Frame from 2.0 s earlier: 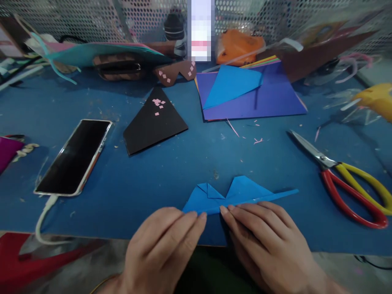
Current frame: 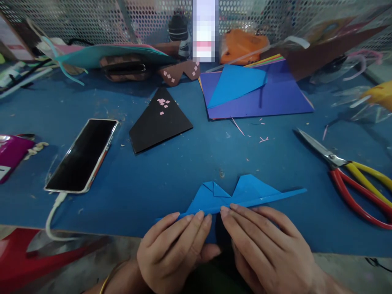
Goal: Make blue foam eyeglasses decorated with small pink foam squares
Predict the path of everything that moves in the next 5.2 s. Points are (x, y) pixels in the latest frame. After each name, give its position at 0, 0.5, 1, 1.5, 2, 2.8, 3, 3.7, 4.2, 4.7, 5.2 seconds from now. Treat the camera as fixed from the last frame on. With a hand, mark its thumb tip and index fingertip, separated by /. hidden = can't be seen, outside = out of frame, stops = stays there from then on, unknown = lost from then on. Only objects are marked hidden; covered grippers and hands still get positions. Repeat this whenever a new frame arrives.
left hand: (211, 240)/(210, 224) (213, 242)/(209, 223) (207, 242)/(205, 225) (208, 241)/(206, 221) (214, 238)/(212, 217) (232, 238)/(229, 213) (232, 235)/(232, 213) (231, 236)/(231, 213) (226, 234)/(229, 213) (224, 229)/(227, 211) (224, 229)/(227, 211)
right hand: (238, 242)/(218, 219) (232, 240)/(214, 218) (223, 244)/(204, 214) (225, 247)/(210, 213) (233, 250)/(219, 212) (250, 244)/(238, 210) (262, 247)/(248, 218) (255, 244)/(239, 213) (267, 241)/(246, 214) (283, 238)/(270, 205) (291, 231)/(279, 202)

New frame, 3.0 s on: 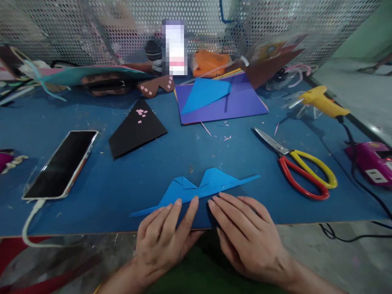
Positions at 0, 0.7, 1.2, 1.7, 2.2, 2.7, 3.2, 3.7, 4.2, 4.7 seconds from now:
left hand: (200, 223)/(197, 203) (199, 224)/(197, 203) (196, 223)/(196, 204) (196, 220)/(194, 202) (197, 220)/(195, 202) (200, 222)/(194, 202) (191, 230)/(190, 208) (188, 230)/(187, 209) (171, 232)/(177, 211) unknown
right hand: (219, 227)/(208, 204) (213, 225)/(201, 201) (220, 220)/(205, 201) (234, 217)/(225, 191) (242, 211)/(233, 188) (247, 202)/(238, 185) (208, 229)/(196, 206) (207, 226)/(191, 206) (194, 231)/(180, 207) (180, 234)/(177, 206)

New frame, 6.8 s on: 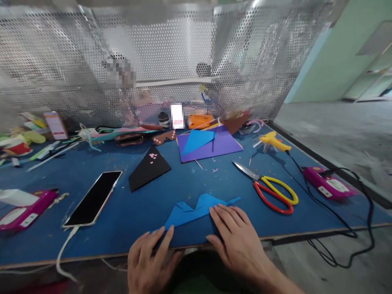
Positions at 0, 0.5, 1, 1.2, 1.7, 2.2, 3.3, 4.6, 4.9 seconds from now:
right hand: (210, 235)/(209, 211) (216, 226)/(217, 205) (225, 222)/(224, 202) (228, 223)/(227, 201) (233, 220)/(232, 199) (201, 238)/(197, 218) (181, 248)/(180, 224) (193, 250)/(185, 225) (206, 230)/(199, 217)

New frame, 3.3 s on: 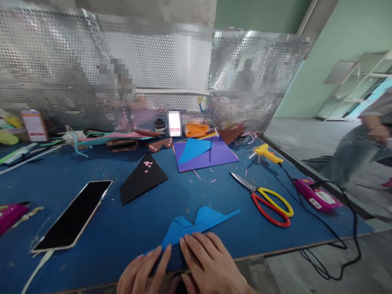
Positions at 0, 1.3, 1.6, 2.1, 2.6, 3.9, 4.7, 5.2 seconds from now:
blue folded eyeglasses frame: (194, 228) (195, 227) (194, 226) (189, 231) (195, 178) (191, 184) (182, 163) (187, 165)
left hand: (167, 261)/(169, 248) (170, 266)/(165, 248) (170, 268)/(165, 249) (136, 272)/(142, 236) (194, 172)/(195, 176) (193, 175)/(191, 183) (169, 160)/(167, 167) (177, 165)/(175, 170)
right hand: (181, 268)/(180, 239) (193, 270)/(185, 241) (208, 245)/(199, 230) (202, 230)/(201, 240) (198, 169)/(198, 173) (196, 181)/(200, 185) (232, 145)/(226, 149) (209, 162)/(210, 164)

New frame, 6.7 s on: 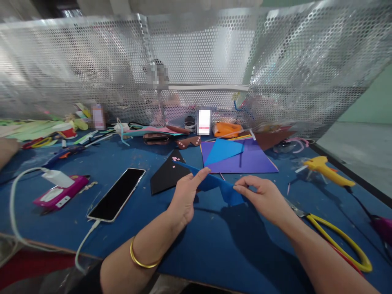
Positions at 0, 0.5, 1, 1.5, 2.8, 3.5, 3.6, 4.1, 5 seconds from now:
blue folded eyeglasses frame: (218, 184) (220, 187) (227, 193) (226, 197) (225, 187) (222, 183) (222, 184) (217, 161) (215, 205)
left hand: (211, 169)/(208, 173) (208, 167)/(205, 173) (202, 166)/(203, 171) (202, 165)/(201, 170) (207, 167)/(202, 176) (208, 167)/(200, 179) (208, 168)/(199, 180) (203, 163)/(204, 173) (223, 183)/(222, 182)
right hand: (233, 185)/(237, 194) (231, 188)/(233, 194) (232, 186)/(232, 193) (230, 193)/(231, 198) (239, 188)/(241, 193) (239, 186)/(241, 192) (238, 186)/(241, 192) (249, 174)/(242, 171) (236, 180)/(232, 177)

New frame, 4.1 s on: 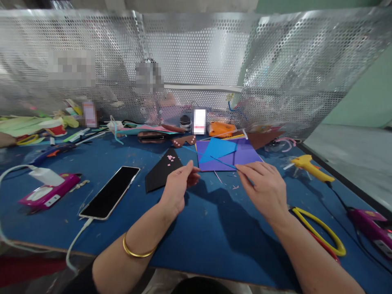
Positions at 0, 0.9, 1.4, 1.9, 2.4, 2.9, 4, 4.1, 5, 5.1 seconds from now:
blue folded eyeglasses frame: (211, 159) (208, 201) (211, 212) (206, 182) (218, 185) (213, 210) (210, 213) (209, 212) stops
left hand: (197, 161)/(198, 170) (216, 179)/(215, 179) (224, 192)/(224, 191) (203, 166)/(201, 167) (172, 172)/(166, 169) (166, 220)/(166, 230) (205, 241)/(197, 207) (204, 240)/(196, 208) (230, 271)/(227, 225) (229, 272)/(226, 225)
right hand: (240, 171)/(234, 169) (229, 177)/(225, 174) (221, 185)/(230, 195) (213, 196)/(214, 199) (241, 199)/(229, 187) (244, 233)/(241, 210) (235, 239)/(235, 208) (237, 238)/(236, 207) (232, 247)/(228, 219) (229, 244)/(228, 215)

